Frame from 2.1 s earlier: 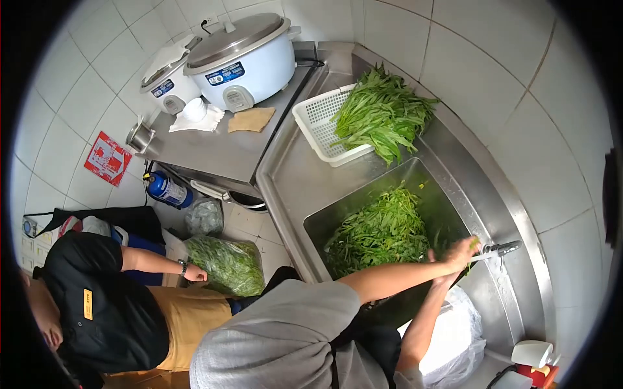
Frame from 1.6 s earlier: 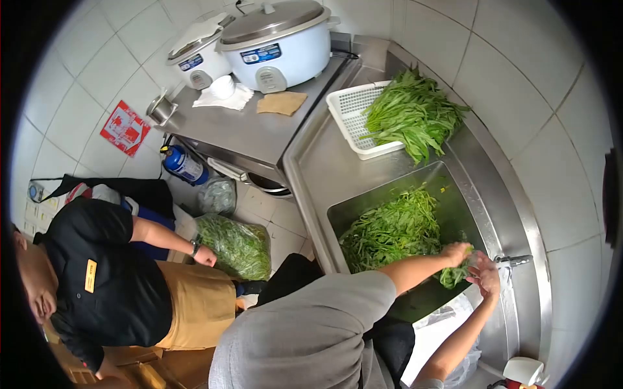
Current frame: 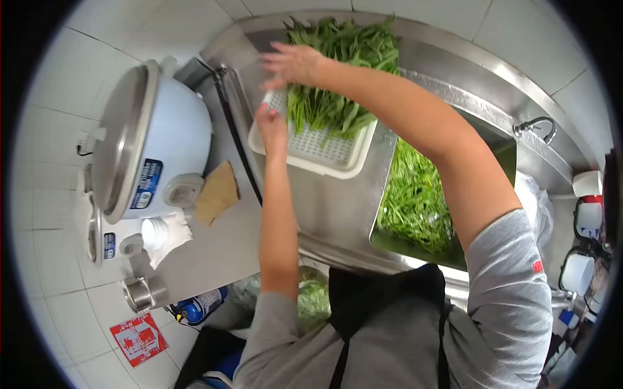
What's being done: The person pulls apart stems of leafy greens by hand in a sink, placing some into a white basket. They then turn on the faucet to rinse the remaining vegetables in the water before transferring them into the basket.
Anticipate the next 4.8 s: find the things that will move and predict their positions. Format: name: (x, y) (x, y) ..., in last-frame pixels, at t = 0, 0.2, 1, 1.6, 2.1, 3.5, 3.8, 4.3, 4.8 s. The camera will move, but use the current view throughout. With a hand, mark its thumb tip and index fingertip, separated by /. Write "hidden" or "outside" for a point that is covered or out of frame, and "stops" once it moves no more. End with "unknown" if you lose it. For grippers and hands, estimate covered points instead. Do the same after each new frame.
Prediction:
white perforated plastic basket: (316, 131) (316, 131) (327, 124) stops
pile of long leafy greens: (341, 73) (337, 88) (350, 75) stops
handful of vegetable scraps: hidden hidden (422, 231) (426, 235) (435, 227) (534, 302) (527, 298) (520, 305) (520, 306)
left hand: (278, 110)/(265, 105) (310, 106)/(293, 96) (424, 191)/(421, 191) (422, 197)/(415, 193) (453, 208)/(446, 221) (535, 313)/(536, 303) (519, 310)/(519, 302) (510, 292)/(514, 289) (506, 326)/(507, 323)
right hand: (301, 77)/(273, 85) (346, 72)/(327, 55) (439, 211)/(446, 209) (407, 243)/(418, 235) (442, 229)/(447, 218) (527, 310)/(529, 311) (509, 321)/(503, 325) (531, 289)/(535, 285) (517, 311)/(521, 302)

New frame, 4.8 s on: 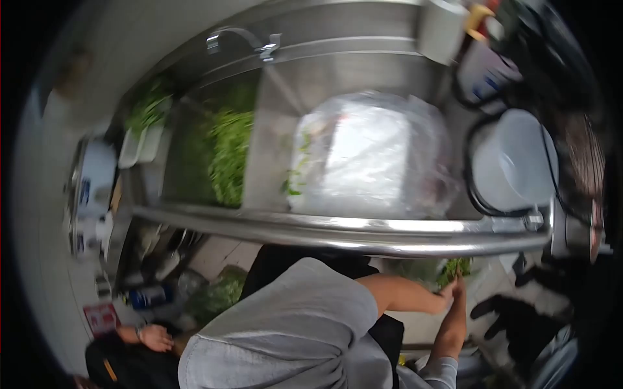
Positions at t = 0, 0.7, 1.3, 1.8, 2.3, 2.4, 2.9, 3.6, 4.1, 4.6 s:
clear plastic bag of vegetable scraps: (438, 270) (241, 247) hidden hidden hidden hidden hidden hidden hidden hidden
left hand: (437, 303)/(441, 298) (202, 166)/(205, 156) (196, 156)/(200, 152) (215, 136)/(217, 136) (220, 147)/(223, 148) (222, 143)/(225, 143) (220, 145)/(223, 144) (222, 127)/(226, 124) (213, 131)/(219, 129) (213, 165)/(218, 162)
right hand: (446, 277)/(456, 263) (264, 99)/(278, 84) (244, 114)/(243, 113) (246, 123)/(253, 116) (262, 126)/(271, 125) (265, 122)/(271, 120) (284, 156)/(298, 160) (261, 120)/(265, 121) (233, 148)/(240, 151) (235, 120)/(237, 115)

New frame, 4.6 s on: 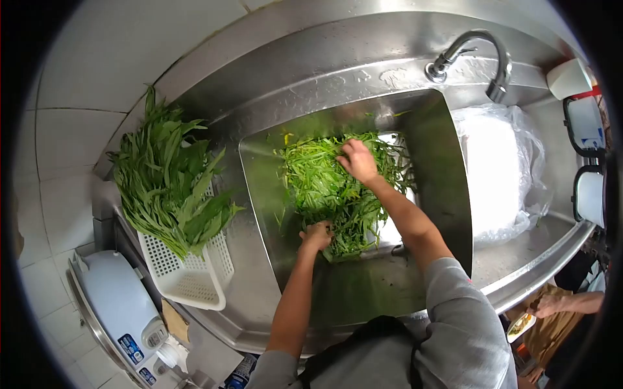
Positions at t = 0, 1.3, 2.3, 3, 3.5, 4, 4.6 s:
left hand: (334, 234)/(330, 224) (345, 197)/(347, 187) (357, 196)/(347, 184) (361, 205)/(361, 188) (359, 199)/(359, 183) (346, 221)/(347, 206) (345, 223)/(348, 205)
right hand: (343, 158)/(344, 150) (397, 229)/(397, 226) (372, 248)/(394, 249) (385, 260)/(391, 245) (402, 262)/(409, 250) (429, 313)/(436, 307) (446, 313)/(450, 310)

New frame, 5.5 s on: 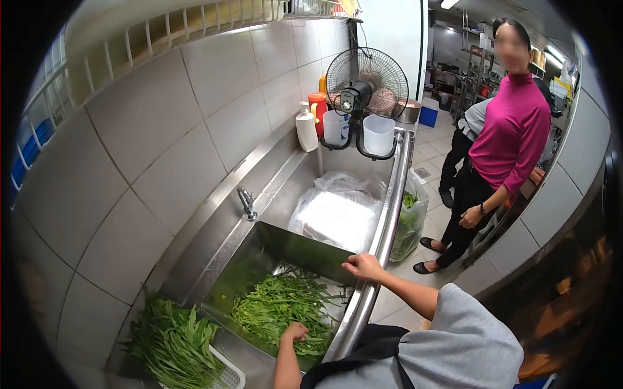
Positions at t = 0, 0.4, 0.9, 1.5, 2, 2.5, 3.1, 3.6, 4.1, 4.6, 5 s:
left hand: (304, 327)/(306, 331) (300, 316)/(301, 324) (304, 326)/(304, 329) (309, 326)/(310, 329) (316, 284)/(317, 288) (332, 303)/(331, 309) (324, 300)/(321, 305) (335, 298)/(335, 303) (335, 323)/(335, 327) (338, 322)/(339, 326) (332, 325)/(334, 329)
right hand: (344, 266)/(349, 265) (345, 264)/(350, 264) (385, 173)/(381, 197) (457, 182)/(446, 178) unknown

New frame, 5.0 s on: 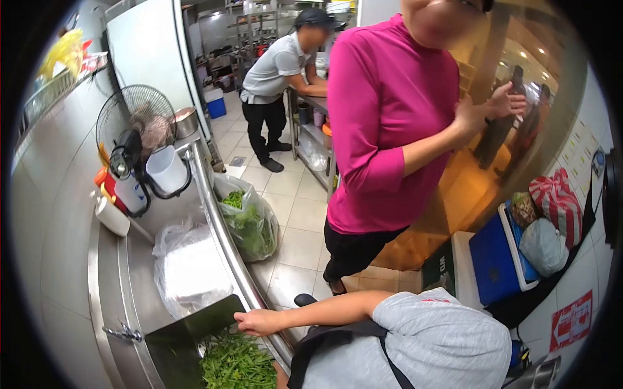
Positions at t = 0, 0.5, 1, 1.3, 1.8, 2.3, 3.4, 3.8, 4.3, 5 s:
left hand: (279, 353)/(283, 354) (273, 367)/(276, 367) (267, 362)/(270, 361) (271, 361)/(274, 359) (269, 362)/(278, 364) (271, 362)/(276, 361) (244, 328)/(244, 328) (252, 334)/(254, 340) (244, 325)/(247, 333) (232, 368)/(233, 368)
right hand: (249, 333)/(248, 329) (240, 324)/(237, 323) (231, 327)/(229, 327) (228, 329)/(229, 329) (231, 327)/(238, 324) (231, 325)/(235, 324) (416, 281)/(419, 284) (390, 265)/(389, 269) (335, 251)/(338, 251) (221, 353)/(221, 350)

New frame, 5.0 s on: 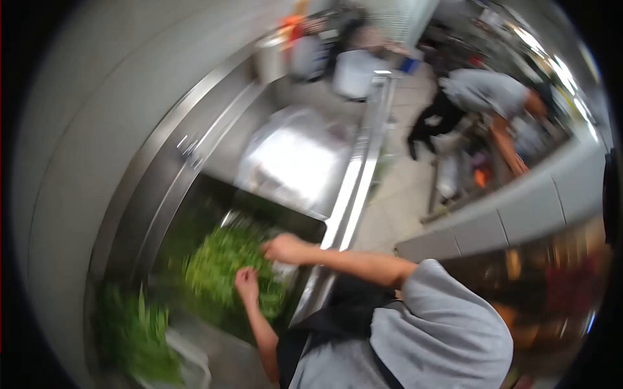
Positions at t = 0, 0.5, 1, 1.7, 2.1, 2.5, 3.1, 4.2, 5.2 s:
bunch of loose leafy stems: hidden hidden (254, 259) (237, 270) (236, 285) (213, 269) (199, 261) (213, 261) (223, 240)
left hand: (251, 270)/(252, 270) (249, 299)/(248, 299) (227, 300)/(225, 301) (235, 274)/(231, 270) (227, 278)/(232, 277) (238, 305)/(239, 307) (232, 311)/(233, 313) (194, 277)/(200, 279) (203, 255)/(201, 256)
right hand: (271, 260)/(272, 257) (271, 257)/(272, 256) (255, 259)/(256, 257) (236, 264)/(232, 265) (219, 269)/(218, 272) (209, 272)/(210, 269) (192, 256)/(194, 256) (210, 243)/(208, 245) (203, 226)/(213, 233)

